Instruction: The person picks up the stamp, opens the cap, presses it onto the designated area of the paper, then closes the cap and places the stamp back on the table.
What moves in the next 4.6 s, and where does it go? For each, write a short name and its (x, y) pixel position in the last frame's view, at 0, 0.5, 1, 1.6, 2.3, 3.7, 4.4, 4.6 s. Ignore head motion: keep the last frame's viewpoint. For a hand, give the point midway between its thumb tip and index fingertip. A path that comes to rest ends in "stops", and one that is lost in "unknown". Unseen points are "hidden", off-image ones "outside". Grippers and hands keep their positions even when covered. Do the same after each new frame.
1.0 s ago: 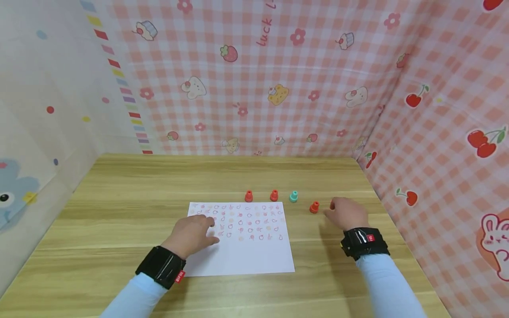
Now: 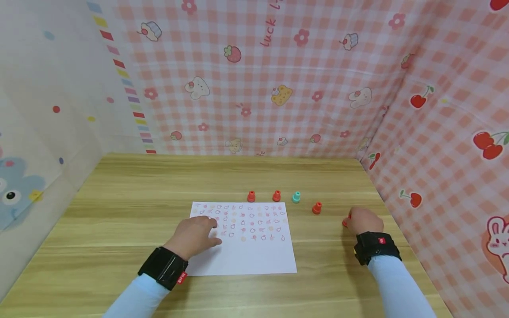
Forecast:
red stamp: (346, 222) (326, 214) (292, 216) (259, 226) (247, 229) (244, 242) (241, 244) (241, 245)
red stamp cap: hidden hidden hidden hidden (241, 231) (227, 221) stops
left hand: (219, 232) (222, 233) (229, 232) (242, 230) (242, 233) (230, 226) stops
right hand: (342, 217) (323, 214) (290, 213) (258, 222) (244, 227) (245, 240) stops

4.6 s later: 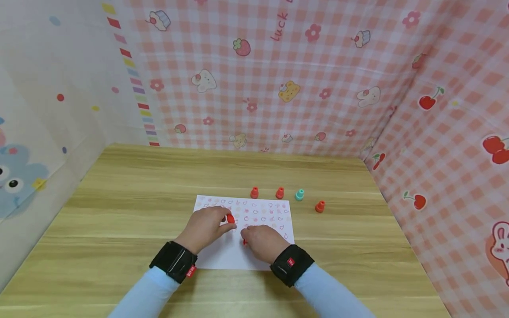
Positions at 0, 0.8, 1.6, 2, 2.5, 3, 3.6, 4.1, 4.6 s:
red stamp: (245, 241) (245, 243) (245, 241) (253, 223) (254, 221) (251, 224) (252, 221) (284, 220) (306, 222)
red stamp cap: (230, 218) (231, 220) (228, 219) (231, 222) (240, 226) (243, 227) (246, 223) hidden hidden
left hand: (233, 223) (233, 224) (230, 224) (233, 225) (242, 229) (246, 229) (250, 224) (234, 222) (225, 228)
right hand: (245, 237) (245, 238) (246, 238) (250, 223) (250, 222) (246, 224) (249, 221) (281, 219) (304, 219)

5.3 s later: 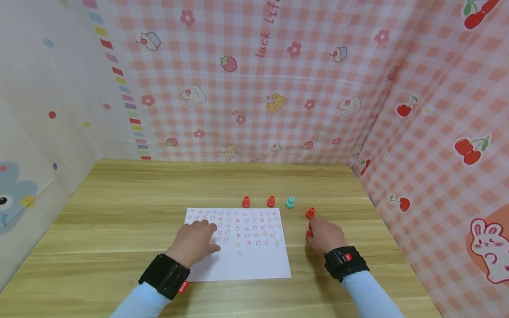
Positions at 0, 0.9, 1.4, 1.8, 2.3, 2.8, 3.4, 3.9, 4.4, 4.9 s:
orange-red stamp: (310, 213) (311, 211) (309, 210) (309, 212) (301, 204) (280, 210) (259, 226) (245, 232) stops
left hand: (218, 238) (217, 240) (216, 240) (218, 240) (221, 238) (225, 236) (234, 234) (239, 233) (238, 237) (239, 239)
right hand: (306, 229) (308, 208) (305, 211) (305, 208) (298, 202) (278, 209) (256, 224) (243, 230) stops

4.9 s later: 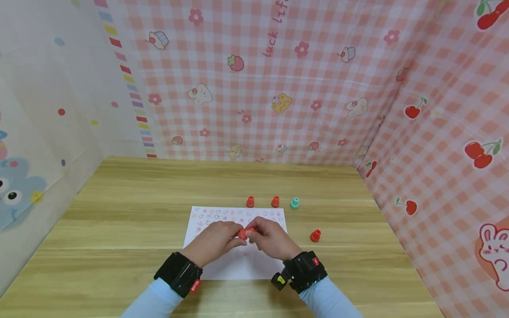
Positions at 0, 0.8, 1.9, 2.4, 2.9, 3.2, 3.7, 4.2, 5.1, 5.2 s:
orange-red stamp: (247, 232) (257, 230) (251, 250) (252, 251) (252, 250) (251, 251) (251, 250) (257, 228) (246, 229) (246, 229)
orange-red stamp cap: (242, 234) (233, 225) (230, 225) (232, 227) (232, 228) (233, 228) (230, 228) (231, 228) (238, 231) (239, 231)
left hand: (243, 239) (235, 229) (232, 229) (234, 231) (233, 231) (234, 230) (232, 231) (232, 231) (241, 234) (241, 234)
right hand: (244, 230) (253, 231) (251, 246) (251, 247) (250, 246) (249, 247) (251, 247) (252, 228) (242, 229) (241, 229)

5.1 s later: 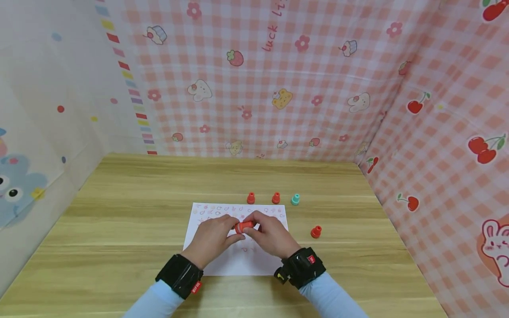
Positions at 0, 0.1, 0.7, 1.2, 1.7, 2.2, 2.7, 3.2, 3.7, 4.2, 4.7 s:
orange-red stamp: (247, 226) (246, 226) (245, 226) (271, 216) (322, 210) (325, 219) (328, 219) hidden hidden hidden hidden
left hand: (241, 230) (241, 231) (242, 231) (232, 230) (218, 238) (220, 238) (221, 238) (219, 241) (217, 241) (218, 240) (222, 239)
right hand: (242, 225) (242, 225) (240, 226) (267, 216) (315, 207) (320, 216) (325, 211) (307, 194) (291, 196) stops

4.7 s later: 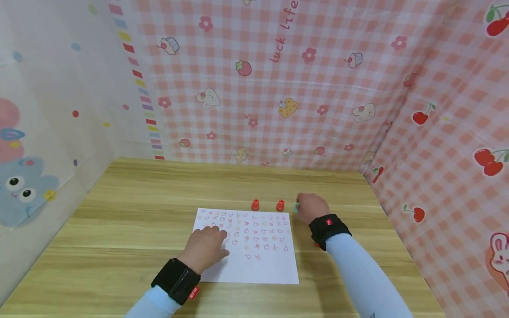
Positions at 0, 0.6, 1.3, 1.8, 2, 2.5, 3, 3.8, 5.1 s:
teal stamp: (297, 207) (271, 220) (248, 234) (246, 234) (246, 234) (247, 233) (245, 234) (245, 230) (257, 226)
left hand: (226, 244) (234, 240) (243, 235) (241, 240) (241, 241) (243, 239) (245, 238) (244, 236) (239, 237)
right hand: (294, 203) (269, 218) (247, 231) (244, 232) (243, 232) (244, 231) (242, 231) (242, 227) (253, 223)

